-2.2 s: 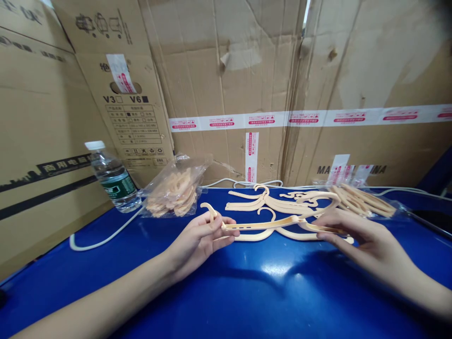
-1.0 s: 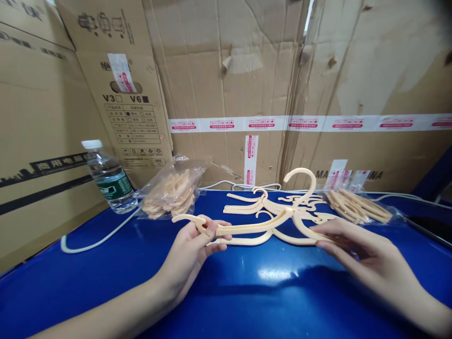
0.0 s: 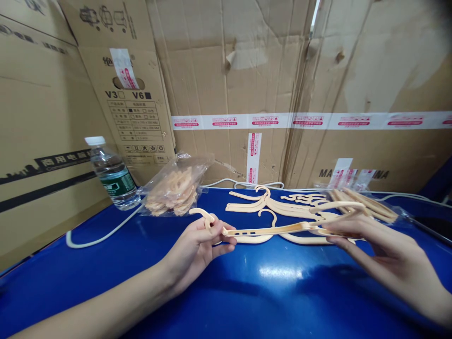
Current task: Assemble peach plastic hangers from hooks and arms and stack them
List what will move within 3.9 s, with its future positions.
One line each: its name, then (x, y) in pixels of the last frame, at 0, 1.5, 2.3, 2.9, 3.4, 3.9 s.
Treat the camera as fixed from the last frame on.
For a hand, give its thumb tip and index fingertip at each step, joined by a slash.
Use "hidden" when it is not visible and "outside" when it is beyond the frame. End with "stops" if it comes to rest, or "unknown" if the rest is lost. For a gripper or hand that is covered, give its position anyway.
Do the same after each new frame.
peach plastic hanger: (305, 226) (290, 203) (273, 230) (278, 235) stops
peach hanger end piece: (206, 217) (202, 223) (204, 234) (205, 242) (206, 232) (206, 222)
right hand: (335, 238)/(328, 234) (322, 236)/(314, 227) (313, 250)/(310, 253) (322, 251)/(313, 244) (326, 247)/(323, 243) (324, 240)/(320, 241)

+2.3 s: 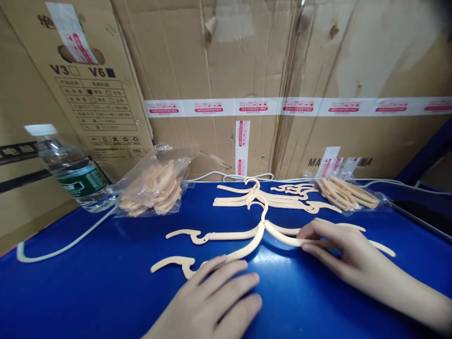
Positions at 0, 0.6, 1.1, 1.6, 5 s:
peach plastic hanger: (263, 225) (271, 229) (270, 229) (269, 230) (268, 234)
peach hanger end piece: (185, 237) (186, 246) (187, 233) (188, 222) (180, 240)
right hand: (303, 244)/(300, 247) (311, 244)/(303, 237) (316, 239)/(312, 235) (314, 233)/(309, 233) unknown

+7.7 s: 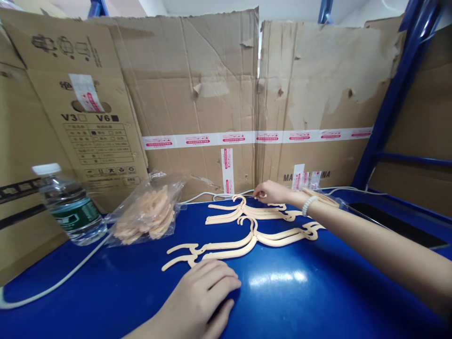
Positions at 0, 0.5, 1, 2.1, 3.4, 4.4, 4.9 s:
peach plastic hanger: (241, 212) (241, 212) (242, 211) (265, 222) (263, 242) (260, 246) (258, 220)
peach hanger end piece: (261, 195) (232, 249) (199, 246) (176, 236) (173, 244) (177, 243) (173, 249)
left hand: (227, 296)/(246, 290) (239, 282)/(241, 260) (216, 245)/(215, 259) (201, 242)/(196, 247) (204, 255)/(190, 261) (205, 253)/(193, 260) (204, 249)/(198, 252)
right hand: (261, 198)/(254, 200) (249, 247)/(254, 244) (261, 215)/(256, 214) (285, 233)/(281, 229) (286, 249)/(280, 241) (289, 254)/(280, 246) (284, 245)/(278, 238)

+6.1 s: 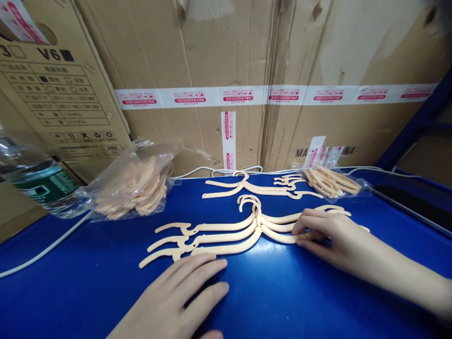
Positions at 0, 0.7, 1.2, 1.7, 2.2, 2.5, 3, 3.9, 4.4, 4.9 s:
peach plastic hanger: (260, 229) (257, 225) (258, 223) (258, 222) (254, 220) (254, 219) (255, 219) (254, 224) stops
peach hanger end piece: (171, 253) (174, 237) stops
left hand: (221, 326)/(227, 288) (214, 309)/(224, 271) (215, 307)/(223, 271) (216, 305)/(224, 271) (214, 303)/(221, 269) (214, 306)/(222, 270) (213, 309)/(221, 268) (212, 305)/(222, 268) (231, 287)/(238, 272) (233, 296)/(253, 297)
right hand: (301, 237)/(297, 241) (298, 229)/(292, 230) (330, 196)/(328, 196) (315, 220)/(305, 209) (305, 220)/(313, 224) (305, 221)/(316, 225) (308, 223)/(315, 228) (326, 203)/(315, 206) (318, 199)/(310, 202) (303, 181)/(294, 182)

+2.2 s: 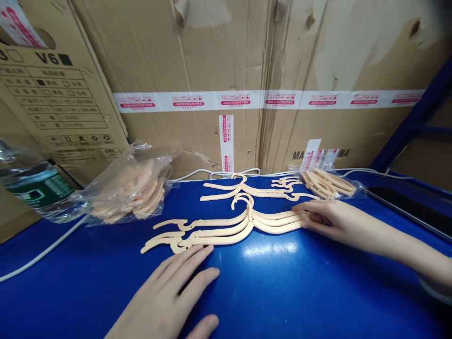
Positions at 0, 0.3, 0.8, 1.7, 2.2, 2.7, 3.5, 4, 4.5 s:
peach hanger end piece: hidden hidden hidden (284, 181) (284, 181) (284, 181) (279, 170) (203, 277) (190, 254)
left hand: (212, 308)/(219, 272) (212, 311)/(220, 274) (211, 313)/(219, 271) (210, 310)/(220, 272) (229, 290)/(236, 276) (231, 300)/(250, 301) (230, 308)/(247, 307) (241, 302)/(246, 268) (223, 257)/(221, 253)
right hand: (302, 223)/(310, 226) (302, 223)/(313, 227) (305, 225)/(312, 230) (322, 205)/(311, 208) (314, 201)/(306, 205) (300, 184)/(291, 184) (278, 169)/(272, 173) (239, 272)/(246, 264) (268, 189)/(260, 190)

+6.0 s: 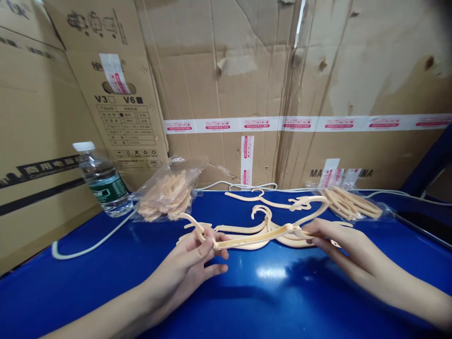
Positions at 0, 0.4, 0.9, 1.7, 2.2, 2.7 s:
peach plastic hanger: (292, 228) (289, 234) (286, 237) (284, 246) (283, 214) (275, 230)
peach hanger end piece: (197, 226) (200, 228) (199, 231) (191, 229) (189, 235) (200, 258)
left hand: (219, 234)/(212, 243) (221, 239)/(216, 246) (219, 241)/(213, 245) (218, 240)/(204, 245) (218, 238)/(211, 241) (240, 318)/(259, 307)
right hand: (317, 237)/(303, 240) (319, 242)/(304, 240) (315, 245)/(300, 243) (315, 258)/(299, 254) (312, 242)/(303, 242) (307, 251)/(310, 255)

